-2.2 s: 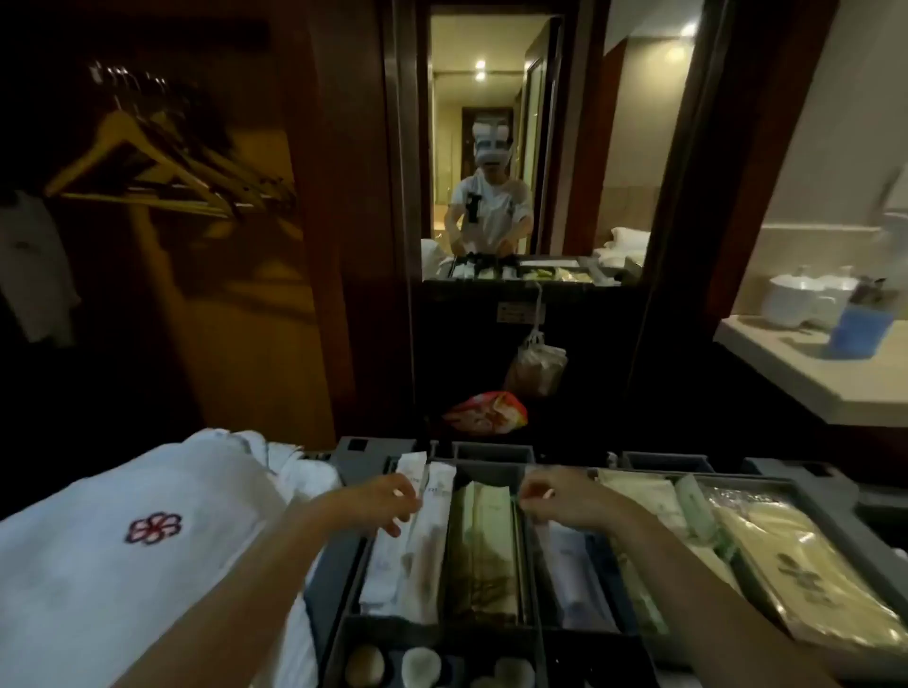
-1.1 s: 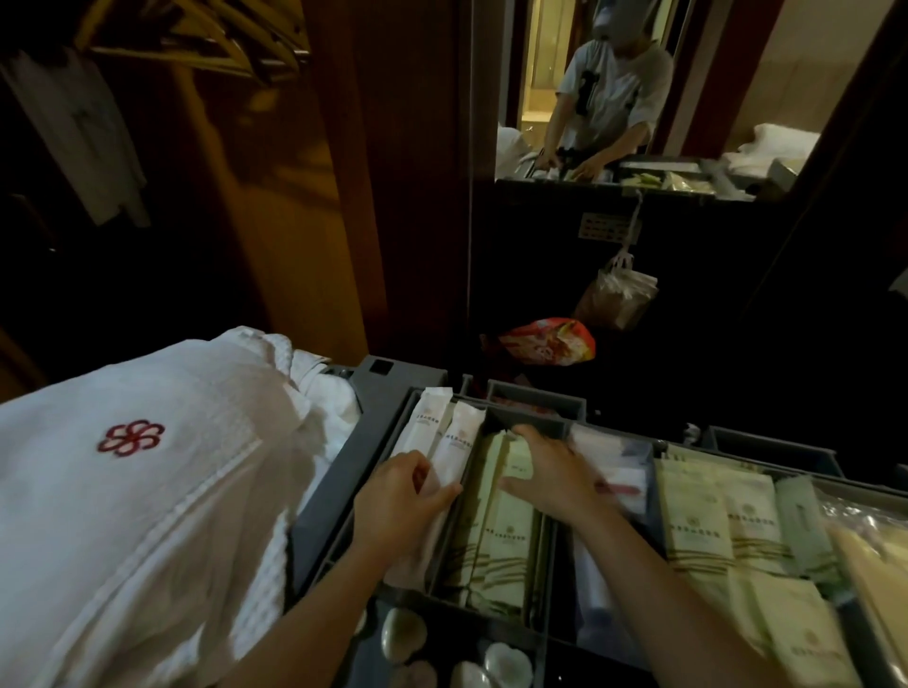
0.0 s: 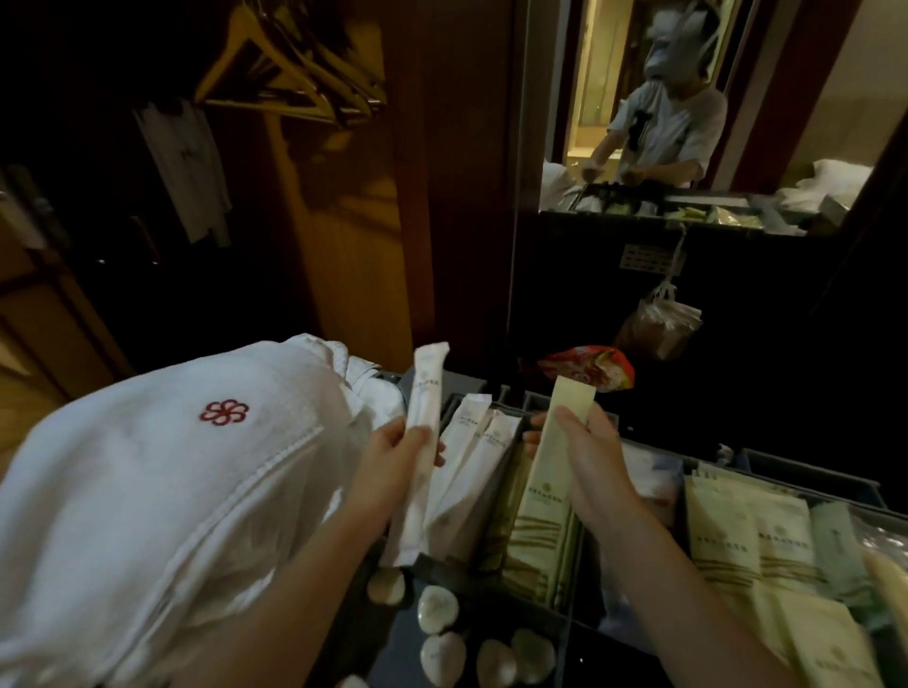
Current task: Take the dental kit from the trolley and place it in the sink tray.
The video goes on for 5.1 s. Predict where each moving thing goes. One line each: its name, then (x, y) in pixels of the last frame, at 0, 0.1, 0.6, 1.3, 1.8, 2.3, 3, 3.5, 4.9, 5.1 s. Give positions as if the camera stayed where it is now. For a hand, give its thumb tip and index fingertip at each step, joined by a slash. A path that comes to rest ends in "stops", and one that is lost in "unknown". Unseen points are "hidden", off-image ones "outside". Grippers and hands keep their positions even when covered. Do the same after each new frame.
long white dental kit packet: (417, 454) (390, 450) outside hidden hidden hidden hidden hidden hidden hidden
long pale green packet: (549, 475) (532, 481) outside hidden hidden hidden hidden hidden hidden hidden
left hand: (427, 429)/(438, 431) (397, 421)/(408, 416) outside/(13, 623) unknown
right hand: (558, 407)/(550, 400) (537, 404)/(529, 394) (186, 500)/(169, 492) unknown

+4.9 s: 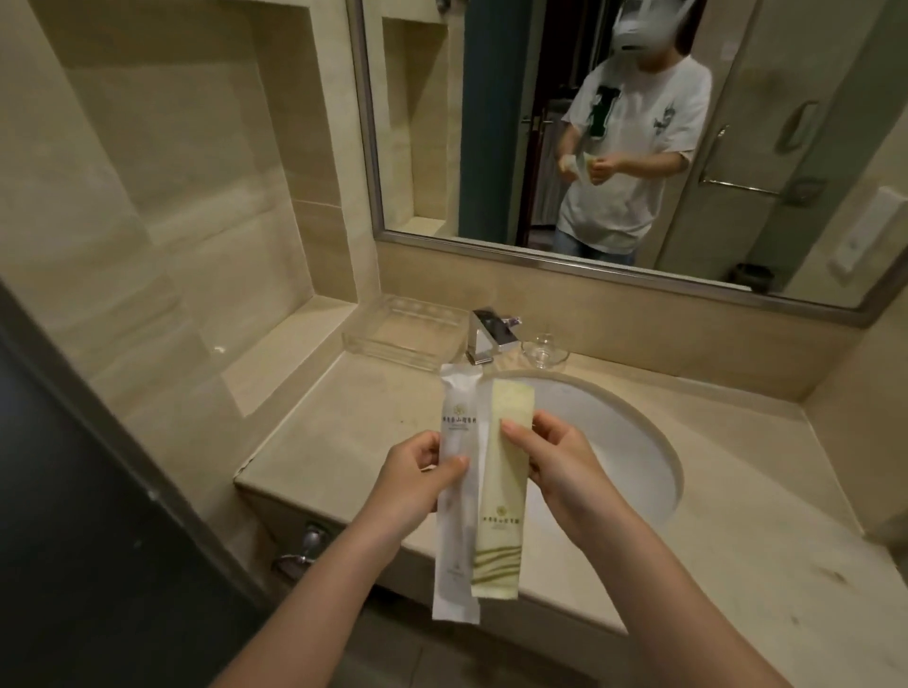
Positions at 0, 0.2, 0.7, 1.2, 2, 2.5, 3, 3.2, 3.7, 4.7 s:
long white dental kit packet: (457, 492) (445, 440) (407, 349) (416, 353) (457, 346) (437, 357) (419, 375) (412, 379) (391, 381) (368, 396)
long pale green packet: (504, 488) (473, 429) (419, 357) (424, 348) (467, 345) (448, 354) (431, 372) (423, 377) (407, 372) (404, 389)
clear acrylic drawer tray: (409, 338) (409, 338) (409, 338) (409, 338) (407, 343) (388, 369) (377, 386) stops
left hand: (465, 452)/(471, 448) (453, 404)/(463, 402) (413, 340)/(421, 329) (406, 340)/(412, 340) (403, 349)/(404, 350) (381, 380)/(383, 380) (368, 400)/(368, 402) (358, 397)/(356, 401) (384, 363)/(388, 363) (363, 394)/(367, 380)
right hand: (502, 422)/(491, 413) (473, 376)/(466, 371) (413, 324)/(416, 325) (421, 348)/(418, 341) (466, 347)/(461, 336) (444, 357)/(439, 348) (426, 374)/(422, 368) (418, 376)/(416, 369) (402, 368)/(396, 365) (408, 389)/(412, 395)

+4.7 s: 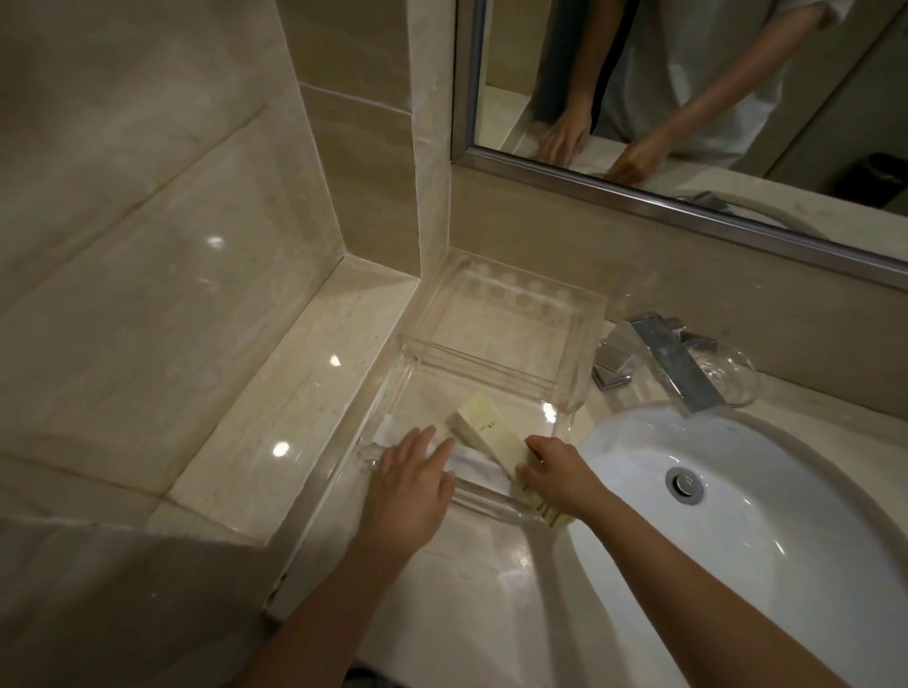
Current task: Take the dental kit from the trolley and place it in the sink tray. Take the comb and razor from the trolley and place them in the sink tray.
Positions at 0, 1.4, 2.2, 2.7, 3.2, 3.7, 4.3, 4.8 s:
long pale green packet: (511, 454) (471, 441) (475, 443) (475, 443) hidden hidden hidden hidden
left hand: (449, 466)/(449, 430) (435, 427)/(428, 410) (473, 550)/(463, 518) outside unknown
right hand: (522, 462)/(526, 468) (520, 453)/(502, 432) (553, 519)/(537, 515) outside unknown

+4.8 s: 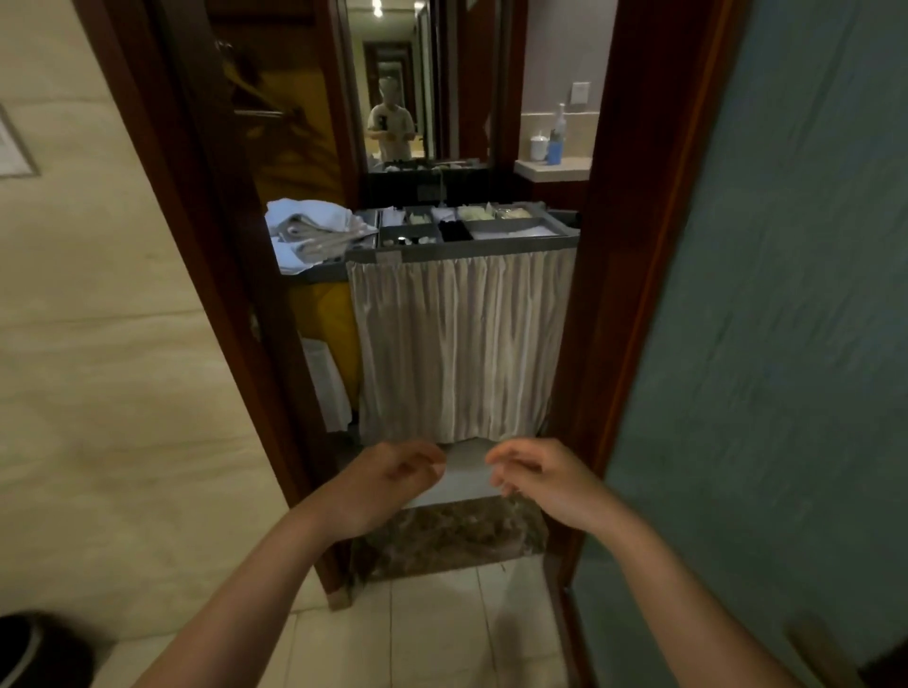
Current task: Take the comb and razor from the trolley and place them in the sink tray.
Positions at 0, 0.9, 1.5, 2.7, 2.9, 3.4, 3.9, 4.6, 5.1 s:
left hand: (445, 465)/(458, 461) (385, 272)/(391, 272) (420, 227)/(425, 228) (432, 190)/(436, 192) (440, 206)/(441, 207) (440, 214)/(439, 216) (440, 213)/(439, 215) (447, 219)/(435, 226) (441, 217)/(440, 216)
right hand: (494, 462)/(481, 462) (435, 268)/(426, 267) (454, 233)/(449, 231) (458, 195)/(455, 199) (455, 203)/(453, 206) (444, 221)/(441, 208) (446, 212)/(447, 208) (454, 202)/(454, 208) (452, 207)/(454, 209)

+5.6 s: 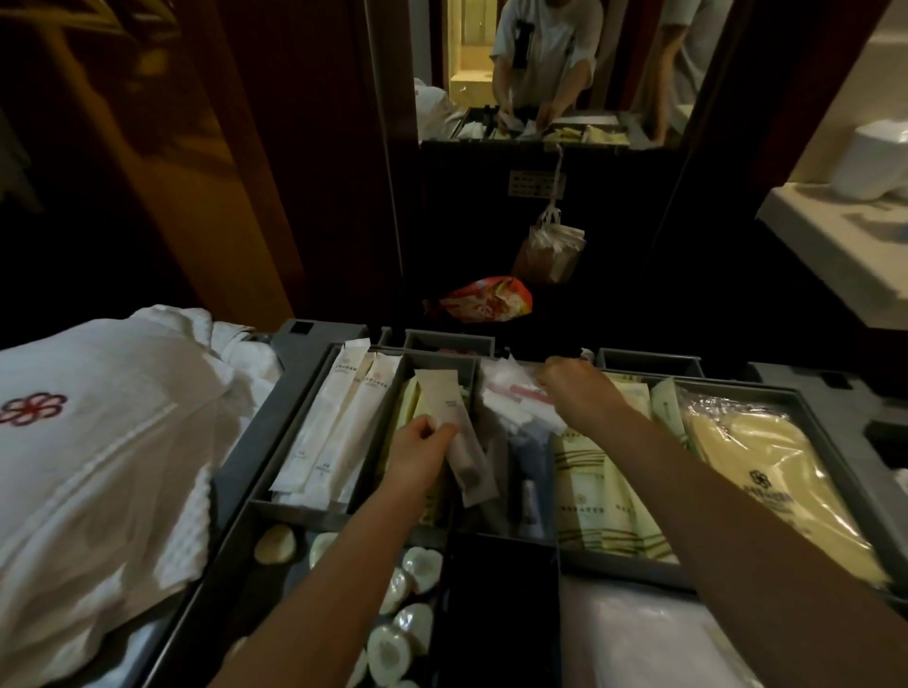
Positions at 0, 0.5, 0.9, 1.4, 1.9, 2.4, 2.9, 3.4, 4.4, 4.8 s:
razor in translucent packet: (457, 437) (437, 414) (375, 399) (175, 545) hidden hidden hidden hidden hidden hidden
small packet with red strip: (525, 393) (514, 387) (495, 388) (330, 452) outside hidden hidden hidden hidden hidden
left hand: (454, 425)/(456, 432) (435, 404)/(438, 405) (364, 389)/(374, 391) (149, 523)/(158, 525) unknown
right hand: (562, 385)/(546, 377) (536, 374)/(547, 394) (519, 372)/(513, 391) (345, 421)/(342, 442) outside unknown

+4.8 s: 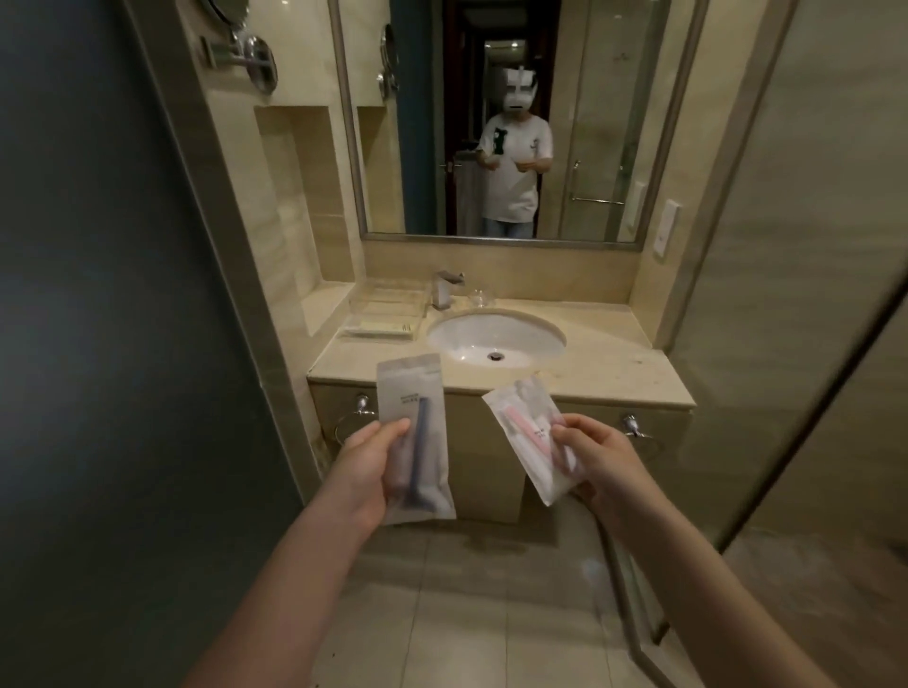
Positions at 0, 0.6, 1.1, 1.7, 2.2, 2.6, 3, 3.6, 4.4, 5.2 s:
razor in translucent packet: (414, 440) (406, 339) (375, 312) (381, 295) (365, 310) (359, 316) stops
small packet with red strip: (535, 438) (459, 302) (425, 273) (428, 255) (412, 265) (402, 276) (403, 279) (412, 283) (371, 305) (375, 298)
left hand: (411, 422)/(419, 415) (402, 321)/(409, 321) (372, 298)/(379, 303) (384, 287)/(387, 289) (366, 302)/(356, 305) (357, 309)/(349, 305) (354, 314)/(358, 315) (360, 323)/(364, 307) (362, 314)/(359, 313) (377, 301)/(376, 308)
right hand: (548, 430)/(539, 431) (469, 308)/(464, 312) (440, 287)/(437, 291) (435, 270)/(429, 269) (421, 286)/(419, 281) (414, 296)/(411, 295) (417, 301)/(413, 298) (425, 304)/(433, 296) (386, 325)/(379, 324) (415, 305)/(408, 306)

